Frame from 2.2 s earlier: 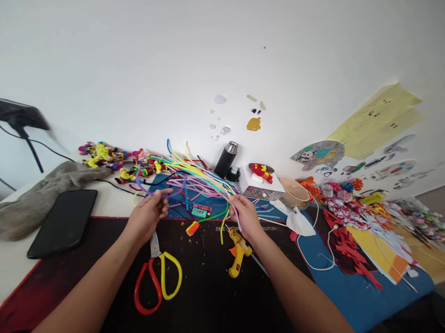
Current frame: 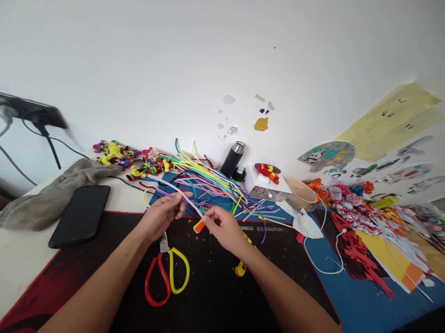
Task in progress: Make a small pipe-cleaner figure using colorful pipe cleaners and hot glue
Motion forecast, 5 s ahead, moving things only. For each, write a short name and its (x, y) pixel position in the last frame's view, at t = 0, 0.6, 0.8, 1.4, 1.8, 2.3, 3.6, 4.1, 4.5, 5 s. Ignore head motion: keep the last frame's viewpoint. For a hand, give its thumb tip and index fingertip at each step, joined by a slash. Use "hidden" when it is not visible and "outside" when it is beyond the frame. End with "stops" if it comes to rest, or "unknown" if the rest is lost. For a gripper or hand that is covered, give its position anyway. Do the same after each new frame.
purple pipe cleaner: (170, 196) (173, 198) (173, 197) (172, 195) (169, 191) (178, 197) (178, 199) (175, 202) (177, 203) (185, 202)
pale pink pipe cleaner: (186, 197) (186, 201) (186, 203) (192, 206) (232, 193) (217, 191) hidden hidden hidden hidden
left hand: (185, 193)/(191, 196) (187, 196)/(189, 199) (185, 196)/(188, 199) (183, 193)/(185, 199) (162, 181)/(169, 185) (174, 186)/(177, 192) (176, 188)/(180, 196) (162, 181)/(164, 192) (155, 178)/(159, 193) (155, 179)/(159, 192)
right hand: (201, 217)/(205, 221) (203, 218)/(204, 222) (203, 220)/(203, 224) (202, 218)/(203, 221) (230, 192)/(229, 197) (228, 197)/(226, 198) (215, 220)/(220, 229) (212, 226)/(216, 237) (218, 215)/(223, 230) (227, 204)/(228, 220)

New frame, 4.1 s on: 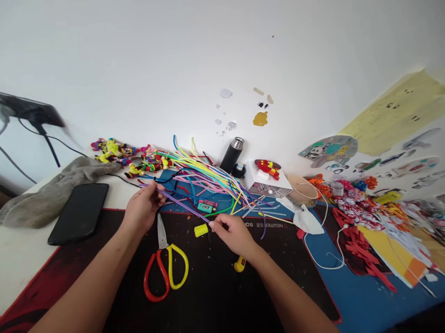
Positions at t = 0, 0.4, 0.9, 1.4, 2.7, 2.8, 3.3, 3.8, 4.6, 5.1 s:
purple pipe cleaner: (172, 199) (175, 200) (183, 199) (187, 223) (162, 265) (153, 271) (166, 281) (181, 254) (203, 228) (194, 215)
small yellow and red pipe-cleaner piece: (201, 230) (201, 230) (201, 230) (201, 230) (201, 230) (201, 230) (198, 227) (186, 202) (200, 224) (195, 225)
left hand: (159, 178)/(162, 189) (152, 175)/(156, 190) (152, 176)/(156, 189) (124, 167)/(135, 182) (207, 221)/(204, 233) (207, 221)/(203, 235) (198, 231)/(205, 226) (198, 202)/(193, 198) (212, 234)/(210, 228) (199, 216)/(197, 215)
right hand: (210, 223)/(215, 233) (216, 212)/(221, 226) (225, 201)/(226, 216) (225, 200)/(230, 217) (203, 209)/(199, 213) (204, 210)/(201, 217) (201, 234)/(196, 248) (212, 202)/(202, 216) (211, 210)/(203, 216) (216, 206)/(209, 209)

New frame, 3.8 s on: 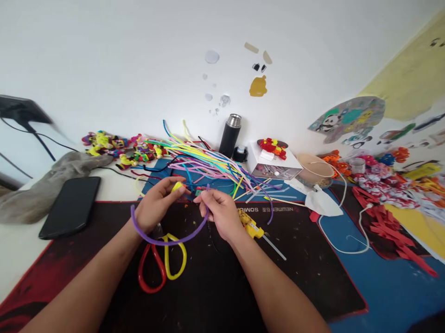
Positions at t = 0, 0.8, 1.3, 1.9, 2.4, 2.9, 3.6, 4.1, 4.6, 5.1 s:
purple pipe cleaner: (169, 244) (197, 215) (186, 201) (179, 189) (181, 189) (182, 190) (184, 191) (171, 186) (174, 186) (176, 188)
small yellow and red pipe-cleaner piece: (178, 188) (197, 211) (192, 213) stops
yellow hot glue gun: (250, 228) (250, 228) (250, 228) (250, 228) (248, 233) (263, 229) (274, 233) stops
left hand: (189, 187)/(187, 184) (208, 221)/(207, 215) (191, 202)/(190, 201) (199, 194)/(198, 204) (199, 191)/(197, 198) (199, 192)/(198, 199) (203, 196)/(200, 197) (191, 187)/(191, 188) (194, 187)/(194, 190) (197, 191)/(197, 194)
right hand: (203, 185)/(194, 201) (204, 194)/(197, 202) (210, 190)/(204, 195) (201, 202)/(192, 200) (242, 263)/(237, 238) (254, 253)/(251, 240) (220, 233)/(217, 230) (205, 188)/(204, 190) (205, 195)/(204, 195) (208, 194)/(208, 195)

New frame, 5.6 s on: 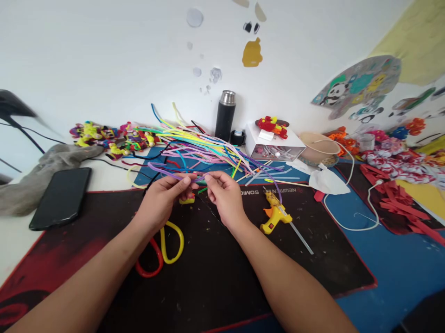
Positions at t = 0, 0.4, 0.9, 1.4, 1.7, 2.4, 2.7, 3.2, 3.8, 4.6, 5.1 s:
purple pipe cleaner: (169, 174) (173, 171) (164, 171) (146, 171) (145, 174) (153, 173) (155, 174) (159, 173) (161, 176) (172, 163) (164, 172)
left hand: (193, 177)/(195, 180) (195, 179)/(195, 176) (193, 176)/(191, 179) (196, 183)/(195, 185) (196, 186)/(199, 192) (191, 176)/(188, 175) (192, 177)/(189, 177) (195, 179)/(194, 179) (195, 179)/(193, 185) (193, 187)/(192, 191) (191, 177)/(189, 178)
right hand: (204, 174)/(205, 178) (200, 178)/(201, 181) (198, 184)/(196, 189) (194, 192)/(193, 197) (194, 196)/(199, 204) (195, 185)/(194, 187) (196, 183)/(196, 185) (198, 181)/(199, 184) (199, 188)/(201, 194) (194, 197)/(198, 201) (197, 183)/(198, 186)

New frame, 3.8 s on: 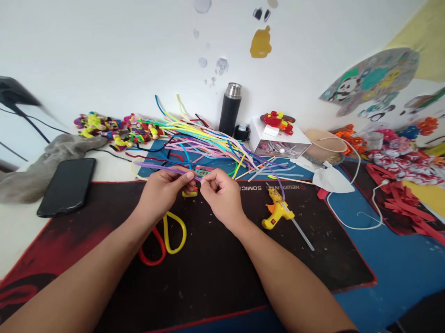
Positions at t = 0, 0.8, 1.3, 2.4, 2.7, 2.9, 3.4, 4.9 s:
purple pipe cleaner: (165, 168) (176, 155) (169, 164) (172, 167) (172, 168) (170, 165) (168, 158) (169, 167)
right hand: (202, 182)/(205, 188) (198, 190)/(201, 194) (201, 176)/(202, 180) (201, 174)/(205, 178) (202, 174)/(206, 178) (201, 178)/(202, 181) (200, 183)/(200, 186) (200, 175)/(201, 178)

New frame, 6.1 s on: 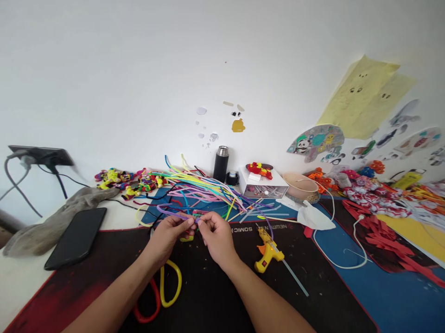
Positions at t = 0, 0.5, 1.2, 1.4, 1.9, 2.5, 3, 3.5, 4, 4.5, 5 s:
purple pipe cleaner: (174, 214) (178, 208) (172, 211) (174, 213) (173, 212) (175, 213) (176, 205) (177, 205) (175, 210) stops

